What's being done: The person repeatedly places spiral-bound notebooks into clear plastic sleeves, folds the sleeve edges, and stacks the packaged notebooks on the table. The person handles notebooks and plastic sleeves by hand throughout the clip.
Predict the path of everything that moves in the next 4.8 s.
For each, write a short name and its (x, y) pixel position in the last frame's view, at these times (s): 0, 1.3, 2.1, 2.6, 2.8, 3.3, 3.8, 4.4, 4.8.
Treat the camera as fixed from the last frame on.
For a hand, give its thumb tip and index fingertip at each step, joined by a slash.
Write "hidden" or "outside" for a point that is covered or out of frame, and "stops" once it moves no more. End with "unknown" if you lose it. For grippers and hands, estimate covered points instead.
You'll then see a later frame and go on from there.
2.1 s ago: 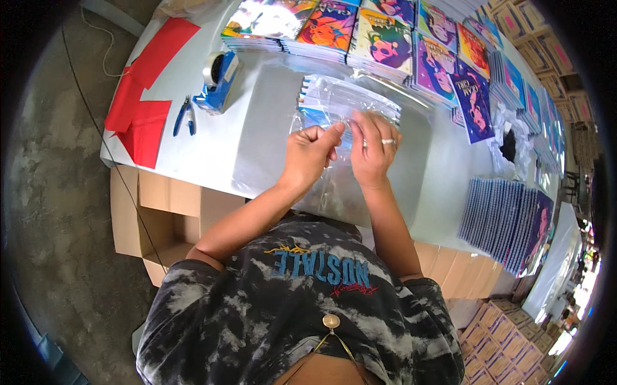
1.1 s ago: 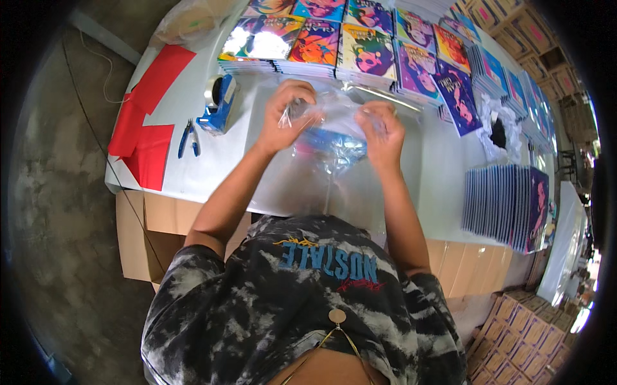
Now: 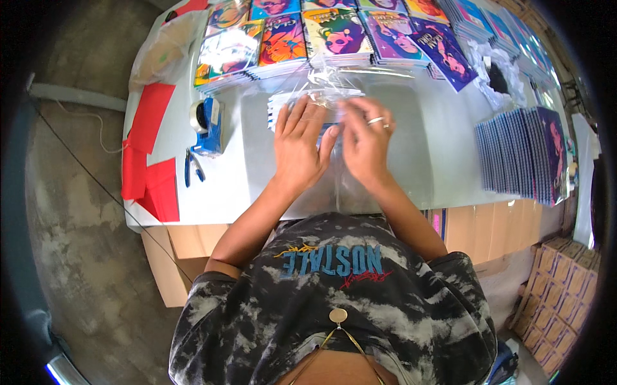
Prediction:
plastic-wrapped bundle of spiral notebooks: (318, 116) (315, 119) (318, 117) (313, 119) (321, 112) (529, 139) (558, 153) (554, 160) (563, 157)
dark purple Glam Girl notebook: (443, 55) (443, 55) (443, 55) (443, 55) (443, 55) (443, 55) (443, 55) (443, 55) (471, 87)
left hand: (330, 127)/(322, 102) (195, 139)/(199, 143) (317, 136)/(318, 155) (300, 158)/(302, 167) (301, 144)/(273, 132) (494, 98)/(529, 80) (533, 129)/(550, 108) (541, 89)/(537, 89) (461, 84)/(460, 77)
right hand: (344, 121)/(348, 97) (328, 129)/(327, 134) (332, 127)/(324, 123) (319, 128)/(311, 102) (318, 118)/(310, 84) (552, 193)/(583, 186) (559, 207)/(575, 200) (562, 198)/(573, 223) (490, 127)/(510, 126)

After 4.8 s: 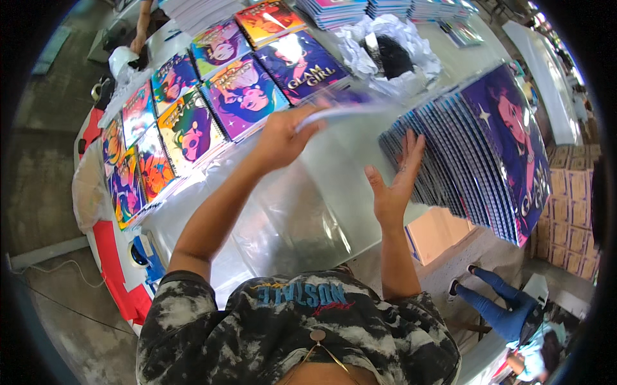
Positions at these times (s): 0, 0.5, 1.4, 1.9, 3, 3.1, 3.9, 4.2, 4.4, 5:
dark purple Glam Girl notebook: (342, 108) (360, 194) (235, 231) (235, 231) hidden hidden hidden hidden hidden hidden
cream and green Glam Girl notebook: (191, 132) (191, 132) (191, 132) (201, 144) (212, 222) (234, 271) (234, 271) (234, 271) hidden hidden
purple and pink Glam Girl notebook: (245, 95) (245, 95) (245, 95) (253, 100) (229, 222) (236, 232) (245, 253) stops
orange Glam Girl notebook: (154, 164) (154, 164) (154, 164) (154, 164) (154, 164) (154, 164) (230, 217) (223, 215) (220, 221) (205, 203)
rainbow Glam Girl notebook: (127, 188) (127, 188) (127, 188) (127, 188) (127, 188) (127, 188) (127, 188) (127, 188) (129, 190) (231, 235)
left hand: (319, 123)/(320, 108) (226, 120)/(229, 111) (203, 205)/(178, 192) (204, 172)/(198, 163) (229, 248)/(219, 235) (200, 241)/(188, 228) (194, 221)/(193, 220) (155, 209)/(144, 199) (145, 207)/(137, 197) (148, 171)/(137, 162)
right hand: (372, 166)/(405, 142) (379, 197)/(382, 187) (261, 155)/(264, 132) (249, 111)/(283, 73) (255, 205)/(258, 193) (258, 222)/(265, 205) (256, 204)/(260, 195) (256, 223)/(259, 207) (256, 230)/(254, 213) (207, 122)/(209, 106)

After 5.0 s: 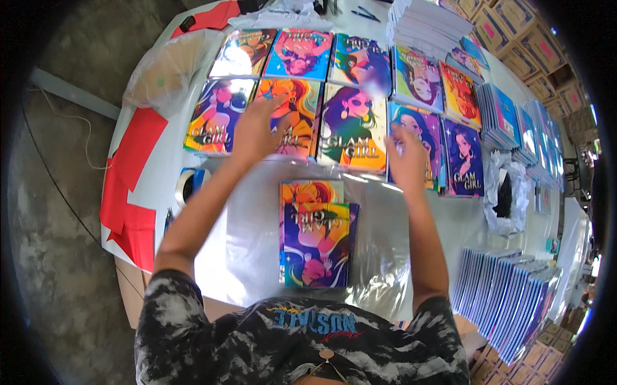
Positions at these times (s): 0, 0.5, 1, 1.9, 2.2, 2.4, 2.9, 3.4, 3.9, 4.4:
light blue and pink Glam Girl notebook: (299, 54) (299, 54) (313, 52) (285, 221) (285, 221) (285, 221) (285, 221) (285, 221) (285, 221) hidden
orange and brown Glam Girl notebook: (243, 53) (239, 53) (258, 52) (245, 188) (312, 223) (320, 209) (320, 209) (320, 209) (320, 209) hidden
dark blue multicolored Glam Girl notebook: (361, 63) (357, 61) (385, 78) (336, 235) (399, 216) (400, 189) (321, 237) (322, 239) (331, 208) hidden
lilac and green Glam Girl notebook: (417, 79) (419, 81) (423, 77) (326, 264) (327, 271) (327, 271) hidden hidden hidden hidden
red-orange notebook with blue-pink back: (461, 94) (461, 94) (461, 94) (461, 94) (461, 94) (461, 94) (461, 94) (466, 94) (312, 254) hidden
left hand: (288, 121)/(282, 100) (258, 56)/(248, 45) (323, 59)/(296, 48) (236, 209)/(238, 205) (275, 249)/(285, 245) (277, 249)/(287, 244) (329, 251)/(327, 223) (313, 245)/(303, 220) (303, 231)/(273, 209) (299, 316)/(272, 248)
right hand: (385, 140)/(393, 127) (369, 67)/(399, 56) (403, 80)/(414, 77) (361, 240)/(362, 235) (417, 234)/(416, 237) (424, 226)/(423, 221) (442, 154)/(446, 148) (452, 126)/(461, 115) (344, 232)/(345, 224) (326, 317)/(363, 273)

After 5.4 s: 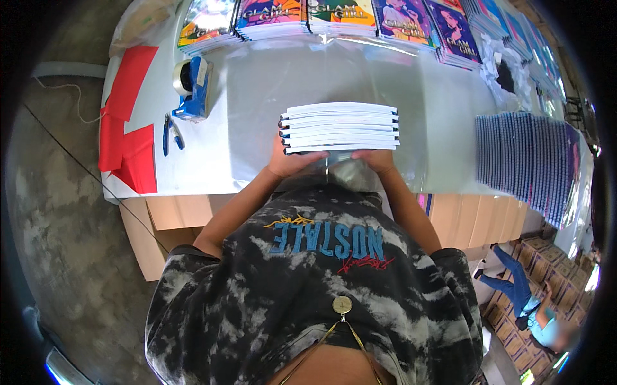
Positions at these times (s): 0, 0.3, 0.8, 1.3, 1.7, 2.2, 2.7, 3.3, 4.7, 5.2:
stack of assorted spiral notebooks: (339, 129) (333, 138) (328, 96) stops
left hand: (323, 156)/(312, 126) (309, 151)/(307, 138) (313, 112)/(301, 125) (254, 104)/(241, 104) (251, 107)/(239, 95) (246, 100)/(241, 99) (261, 107)/(261, 112) (325, 125)/(330, 93) (320, 108)/(311, 75) (219, 115)/(210, 108)
right hand: (346, 155)/(359, 118) (336, 155)/(347, 135) (338, 106)/(347, 114) (404, 114)/(412, 112) (406, 120)/(409, 111) (415, 116)/(420, 111) (398, 99)/(398, 106) (318, 108)/(316, 107) (315, 110)/(318, 114) (322, 118)/(327, 122)

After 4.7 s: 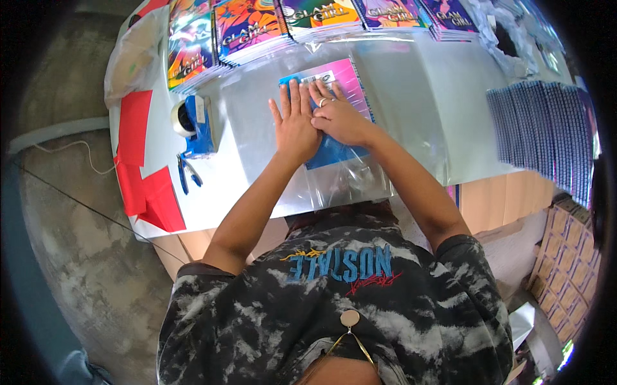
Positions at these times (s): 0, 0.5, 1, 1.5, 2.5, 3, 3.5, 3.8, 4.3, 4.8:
stack of assorted spiral notebooks: (328, 113) (328, 113) (328, 113) (328, 113) (306, 99) (303, 95) (301, 101) (304, 100) stops
clear plastic sheet: (331, 125) (327, 122) (321, 123) (320, 124) (301, 109) (294, 100) (295, 106) (300, 106) (298, 114) (291, 121)
left hand: (320, 118)/(302, 87) (223, 149)/(213, 144) (182, 140)/(192, 141) (255, 102)/(263, 107) (270, 115)/(250, 94) (324, 118)/(299, 83) (258, 42)/(263, 26) (285, 55)/(282, 39) (261, 137)/(248, 128) (179, 148)/(191, 149)
right hand: (314, 123)/(320, 124) (323, 129)/(330, 131) (329, 123)/(308, 84) (323, 127)/(302, 68) (331, 79)/(347, 53) (319, 104)/(331, 68) (311, 113)/(293, 94) (310, 110)/(293, 92) (313, 110)/(311, 113) (319, 104)/(318, 111)

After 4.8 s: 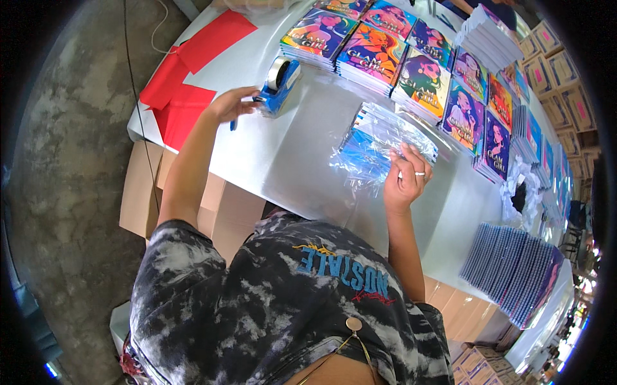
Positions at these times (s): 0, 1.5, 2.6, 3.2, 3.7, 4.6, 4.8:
stack of assorted spiral notebooks: (386, 146) (371, 139) (376, 134) (373, 134) stops
clear plastic sheet: (383, 149) (369, 146) (378, 131) (374, 131) (372, 139) stops
left hand: (248, 89)/(254, 99) (358, 130)/(349, 106) (381, 152)/(385, 127) (386, 38)/(387, 34) (353, 161)/(361, 154) (258, 82)/(260, 89) (368, 150)/(361, 174)
right hand: (394, 153)/(392, 157) (384, 155)/(408, 130) (395, 155)/(413, 139) (368, 151)/(372, 131) (373, 154)/(374, 152) (374, 152)/(375, 159) (377, 156)/(377, 152)

